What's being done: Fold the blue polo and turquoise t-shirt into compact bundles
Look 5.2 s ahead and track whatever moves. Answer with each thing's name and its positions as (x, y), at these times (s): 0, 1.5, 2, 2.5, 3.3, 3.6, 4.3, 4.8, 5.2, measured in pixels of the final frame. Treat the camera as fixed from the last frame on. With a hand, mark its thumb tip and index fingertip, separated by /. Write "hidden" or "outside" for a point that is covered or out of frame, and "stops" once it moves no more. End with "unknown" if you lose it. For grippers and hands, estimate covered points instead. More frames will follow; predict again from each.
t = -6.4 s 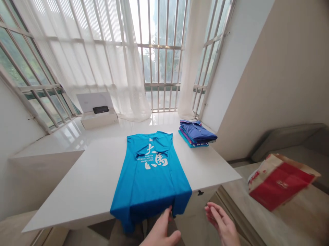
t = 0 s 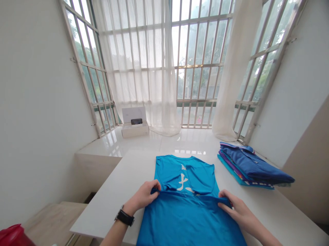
turquoise t-shirt: (188, 202) (188, 200) (190, 206) (192, 215) (186, 190) stops
left hand: (156, 192)/(161, 191) outside/(160, 218) unknown

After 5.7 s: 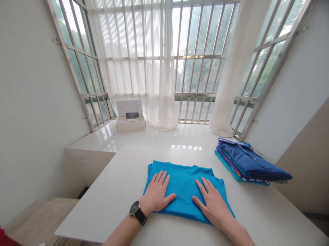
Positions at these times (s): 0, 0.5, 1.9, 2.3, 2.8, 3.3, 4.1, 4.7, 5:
turquoise t-shirt: (186, 191) (186, 191) (186, 191) (186, 191) (186, 191) (185, 175) (187, 176) stops
left hand: (178, 196)/(172, 176) (178, 203)/(171, 181) (185, 194)/(183, 178) (185, 194)/(184, 179) (179, 216)/(176, 199) (167, 208)/(170, 205) (183, 203)/(177, 196) (175, 203)/(183, 199) (176, 201)/(184, 200)
right hand: (193, 195)/(197, 180) (197, 206)/(199, 187) (184, 190)/(182, 175) (184, 187)/(184, 172) (186, 186)/(185, 171) (186, 185)/(183, 178) (183, 179)/(185, 185) (188, 174)/(194, 180) (188, 173)/(194, 180)

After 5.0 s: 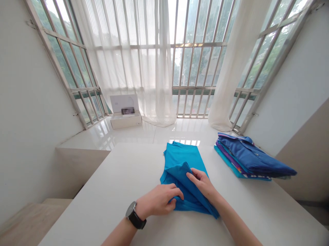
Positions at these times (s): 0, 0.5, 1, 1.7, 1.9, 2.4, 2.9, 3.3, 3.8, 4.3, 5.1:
turquoise t-shirt: (186, 177) (186, 177) (186, 175) (185, 176) (185, 176) (187, 178) (187, 177) (187, 177) (187, 180) (178, 193) (181, 207)
left hand: (174, 202)/(182, 201) (177, 208)/(181, 208) (178, 192)/(176, 189) (184, 199)/(187, 184) (185, 206)/(186, 185) (215, 221)/(213, 209) (216, 214)/(211, 207) (213, 212)/(211, 207) (229, 232)/(222, 202) outside/(195, 217) (169, 189)/(164, 175)
right hand: (186, 172)/(193, 179) (187, 173)/(189, 178) (186, 176)/(184, 176) (193, 198)/(188, 185) (200, 216)/(193, 192) (220, 216)/(214, 210) (224, 216)/(218, 214) (223, 217)/(218, 214) (222, 223)/(218, 226) (203, 185)/(199, 180) outside

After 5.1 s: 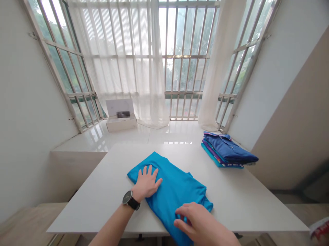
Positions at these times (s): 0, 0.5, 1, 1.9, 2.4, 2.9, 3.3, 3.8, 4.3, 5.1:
turquoise t-shirt: (171, 191) (170, 179) (170, 178) (169, 177) (170, 176) (171, 176) (171, 175) (171, 172) (172, 173) (170, 176)
left hand: (161, 179)/(158, 169) (172, 173)/(171, 163) (173, 212)/(170, 209) (181, 211)/(181, 215) (182, 196)/(182, 197) (187, 209)/(185, 199) (188, 198)/(189, 197) (187, 182)/(185, 182) (180, 206)/(188, 196) (151, 203)/(159, 204)
right hand: (176, 220)/(182, 228) (177, 189)/(173, 186) (192, 212)/(187, 206) (182, 186)/(179, 186) (183, 186)/(180, 187) (189, 194)/(186, 195) (190, 221)/(186, 207) (186, 200)/(183, 202) (193, 200)/(188, 193) (195, 204)/(189, 204)

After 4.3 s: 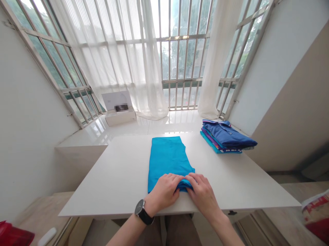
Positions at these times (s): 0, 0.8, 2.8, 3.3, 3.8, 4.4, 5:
turquoise t-shirt: (170, 161) (168, 164) (170, 168) (169, 169) (168, 171) (170, 169) (171, 169)
left hand: (177, 190)/(185, 181) (150, 189)/(158, 189) (170, 205)/(173, 184) unknown
right hand: (189, 185)/(185, 178) (192, 188)/(186, 188) (176, 206)/(172, 186) unknown

